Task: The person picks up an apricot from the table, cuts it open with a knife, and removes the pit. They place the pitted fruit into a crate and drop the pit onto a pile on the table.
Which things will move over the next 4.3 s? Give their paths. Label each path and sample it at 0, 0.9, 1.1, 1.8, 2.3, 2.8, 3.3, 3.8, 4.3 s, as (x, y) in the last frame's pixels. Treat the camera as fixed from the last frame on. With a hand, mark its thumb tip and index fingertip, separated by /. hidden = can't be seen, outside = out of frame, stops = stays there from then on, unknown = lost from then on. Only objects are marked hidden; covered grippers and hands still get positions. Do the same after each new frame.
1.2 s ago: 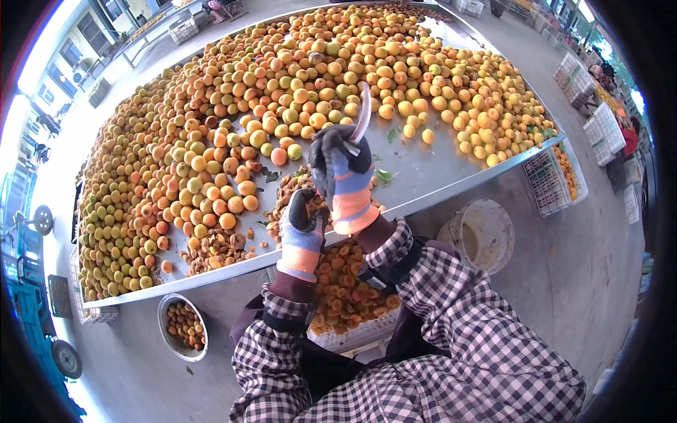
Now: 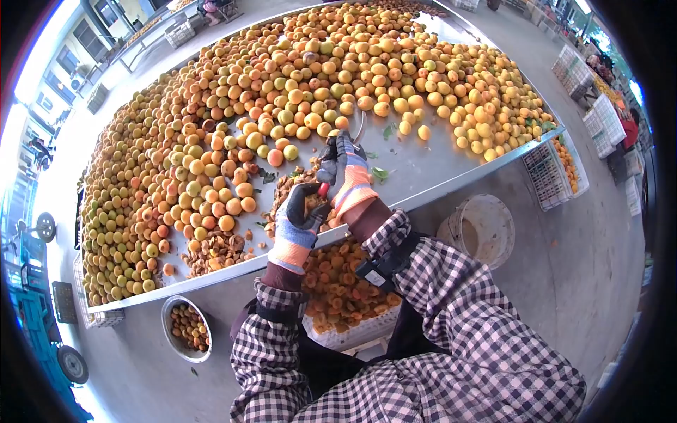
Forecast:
curved knife: (354, 137) (339, 116) (297, 179) hidden hidden (274, 107) (293, 145) (299, 159) (302, 165)
orange apricot: (313, 202) (300, 202) (303, 213) (319, 261) hidden hidden hidden hidden hidden
left hand: (328, 207)/(320, 187) (279, 180)/(287, 176) (279, 177)/(290, 172) (319, 238)/(328, 227) (298, 237)/(304, 218) (305, 227)/(309, 210) (306, 225)/(314, 210) (303, 208)/(287, 181) (301, 207)/(282, 182)
right hand: (342, 129)/(334, 143) (315, 137)/(316, 134) (294, 199)/(293, 180) (325, 182)/(332, 170) (310, 117)/(306, 105) (296, 110)/(282, 98) (312, 153)/(294, 140) (295, 187)/(293, 181) (301, 193)/(293, 178)

